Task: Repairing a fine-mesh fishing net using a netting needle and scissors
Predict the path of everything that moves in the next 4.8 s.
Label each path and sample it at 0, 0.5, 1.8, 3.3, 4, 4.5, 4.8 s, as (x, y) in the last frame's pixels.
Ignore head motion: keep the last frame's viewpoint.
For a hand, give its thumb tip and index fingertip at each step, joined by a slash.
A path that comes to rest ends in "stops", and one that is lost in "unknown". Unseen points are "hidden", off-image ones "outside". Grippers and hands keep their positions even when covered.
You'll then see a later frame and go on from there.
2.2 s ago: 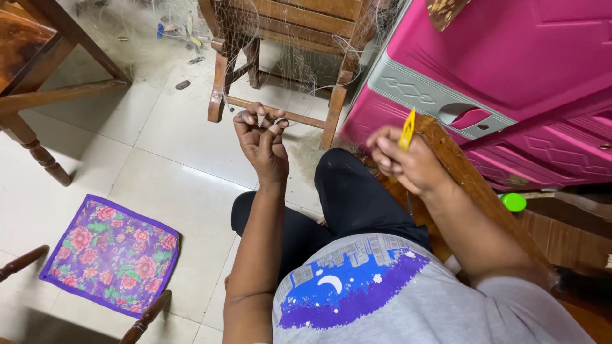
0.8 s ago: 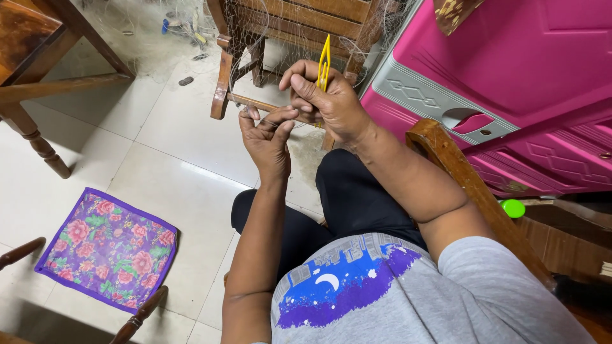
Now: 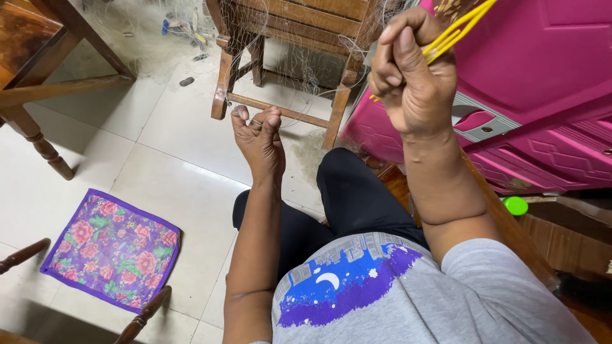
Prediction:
yellow netting needle: (435, 50) (377, 82) (311, 147) (288, 87) (255, 49) (227, 26) (231, 28)
fine-mesh fishing net: (282, 50) (279, 49) (286, 35) (266, 32) (253, 35) (269, 80) (279, 77)
left hand: (276, 115)/(247, 117) (290, 116)/(257, 118) (255, 109)/(237, 119) (254, 97)/(236, 114) (259, 93)/(238, 112) stops
right hand: (402, 32)/(389, 42) (349, 72)/(345, 66) (285, 143)/(285, 145) (266, 99)/(272, 73) (261, 29)/(275, 41) (220, 56)/(248, 55) (237, 48)/(247, 55)

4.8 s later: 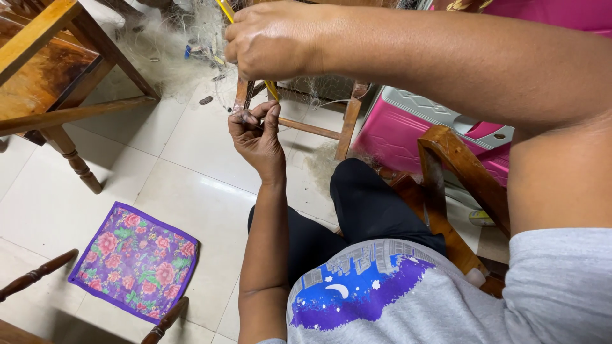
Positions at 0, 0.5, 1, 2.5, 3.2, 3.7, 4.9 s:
yellow netting needle: (248, 48) (262, 67) (274, 99) (302, 161) (321, 90) (305, 95) (339, 152)
fine-mesh fishing net: (292, 91) (284, 20) (285, 44) (290, 54) (286, 50) (285, 50) (297, 59)
left hand: (274, 109)/(253, 125) (272, 111)/(252, 126) (269, 111)/(252, 125) (295, 121)/(277, 133) (280, 114)/(262, 123) (283, 114)/(273, 116) (296, 118)/(276, 123)
right hand: (253, 66)/(262, 72) (269, 92)/(251, 96) (288, 128)/(308, 125) (283, 162)/(276, 160) (297, 89)/(303, 89) (293, 97)/(295, 90) (326, 139)/(316, 126)

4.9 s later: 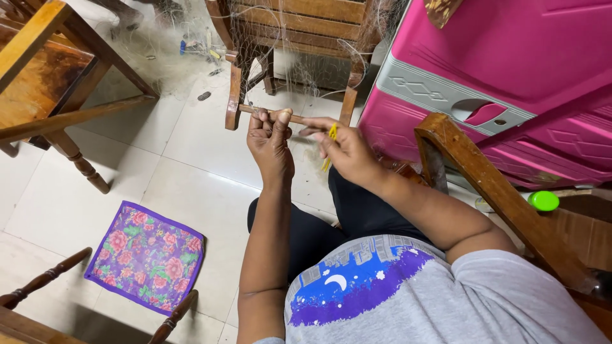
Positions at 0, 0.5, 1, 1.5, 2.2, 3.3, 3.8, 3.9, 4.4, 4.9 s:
yellow netting needle: (330, 145) (354, 142) (385, 152) (343, 185) (321, 111) (288, 122) (387, 81) (391, 80) (337, 94) (313, 85)
fine-mesh fishing net: (282, 50) (280, 48) (276, 49) (279, 54) (279, 54) (276, 53) (271, 51) (272, 52) (273, 50) (270, 45)
left hand: (285, 111)/(266, 117) (269, 109)/(251, 121) (257, 113)/(249, 123) (292, 129)/(266, 130) (268, 138)/(268, 133) (276, 126)/(268, 132) (259, 118)/(251, 140) (258, 113)/(250, 137) (266, 113)/(250, 137) (252, 107)/(251, 124)
right hand: (316, 133)/(304, 119) (334, 132)/(327, 91) (371, 138)/(353, 116) (317, 192)/(294, 175) (292, 107)/(295, 102) (290, 133)/(290, 127) (331, 96)/(325, 72) (340, 101)/(331, 88) (303, 110)/(303, 110) (285, 89)/(268, 78)

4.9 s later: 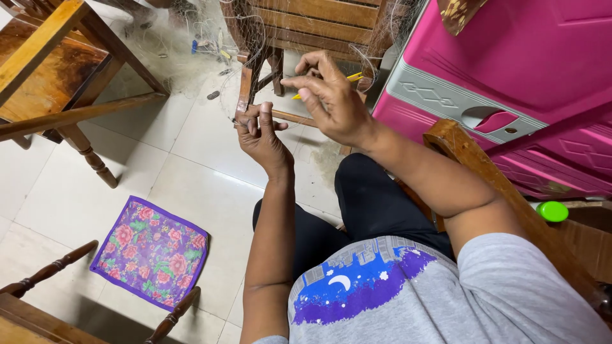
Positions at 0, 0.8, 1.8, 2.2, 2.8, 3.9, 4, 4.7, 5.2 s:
yellow netting needle: (328, 86) (306, 96) (337, 181) (343, 183) (349, 176) (348, 45) (338, 50) (318, 62) (305, 131)
fine-mesh fishing net: (285, 46) (283, 49) (287, 53) (288, 40) (291, 30) (286, 36) (287, 35) (285, 36) (291, 37)
left hand: (265, 106)/(263, 123) (275, 114)/(269, 132) (275, 110)/(264, 132) (266, 121)/(264, 130) (252, 122)/(266, 73) (279, 115)/(278, 108) (277, 120)/(277, 112) (250, 125)/(259, 118) (261, 131)/(259, 112)
right hand: (301, 89)/(283, 78) (275, 108)/(271, 103) (317, 179)/(311, 180) (323, 180)/(314, 181) (338, 178)/(315, 163) (319, 41)/(321, 56) (311, 52)/(316, 70) (305, 77)/(309, 76) (308, 156)/(301, 152)

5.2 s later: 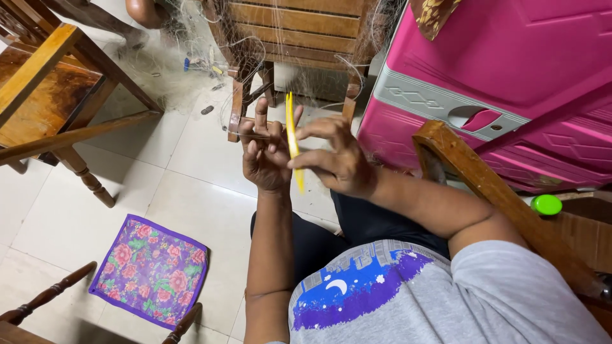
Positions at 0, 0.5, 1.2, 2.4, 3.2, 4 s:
yellow netting needle: (294, 142) (343, 188) (325, 167) (304, 137) (287, 116) (338, 166)
fine-mesh fishing net: (275, 54) (273, 56) (274, 59) (276, 58) (278, 58) (282, 64)
left hand: (252, 145)/(249, 127) (254, 142)/(250, 137) (297, 127)/(260, 134) (252, 117)/(275, 131) (259, 107)/(283, 109) (269, 124)/(265, 140)
right hand: (298, 166)/(292, 163) (346, 192)/(343, 186) (316, 149)/(308, 145) (291, 124)/(287, 120) (280, 116)/(281, 97) (323, 145)/(319, 134)

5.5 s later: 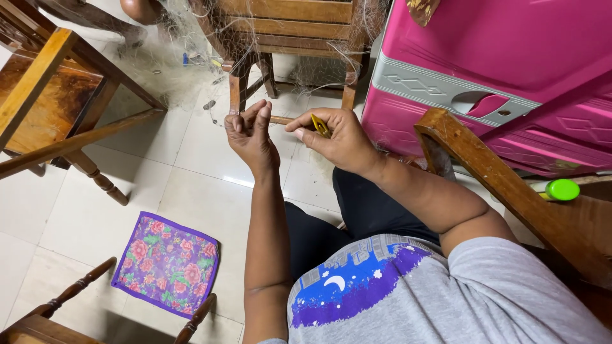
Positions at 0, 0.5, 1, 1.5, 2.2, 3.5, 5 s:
yellow netting needle: (320, 125) (294, 96) (297, 83) (285, 88) (326, 54) (321, 144) (324, 86)
fine-mesh fishing net: (273, 50) (264, 48) stops
left hand: (262, 108)/(243, 125) (253, 102)/(244, 118) (256, 100)/(254, 109) (267, 100)/(260, 123) (260, 101)/(249, 125) (280, 117)/(253, 130) (259, 113)/(261, 110)
right hand: (299, 133)/(290, 129) (293, 90)/(268, 90) (276, 85)/(276, 75) (275, 82)/(279, 82) (328, 55)/(323, 52) (296, 178)/(283, 162) (325, 89)/(321, 87)

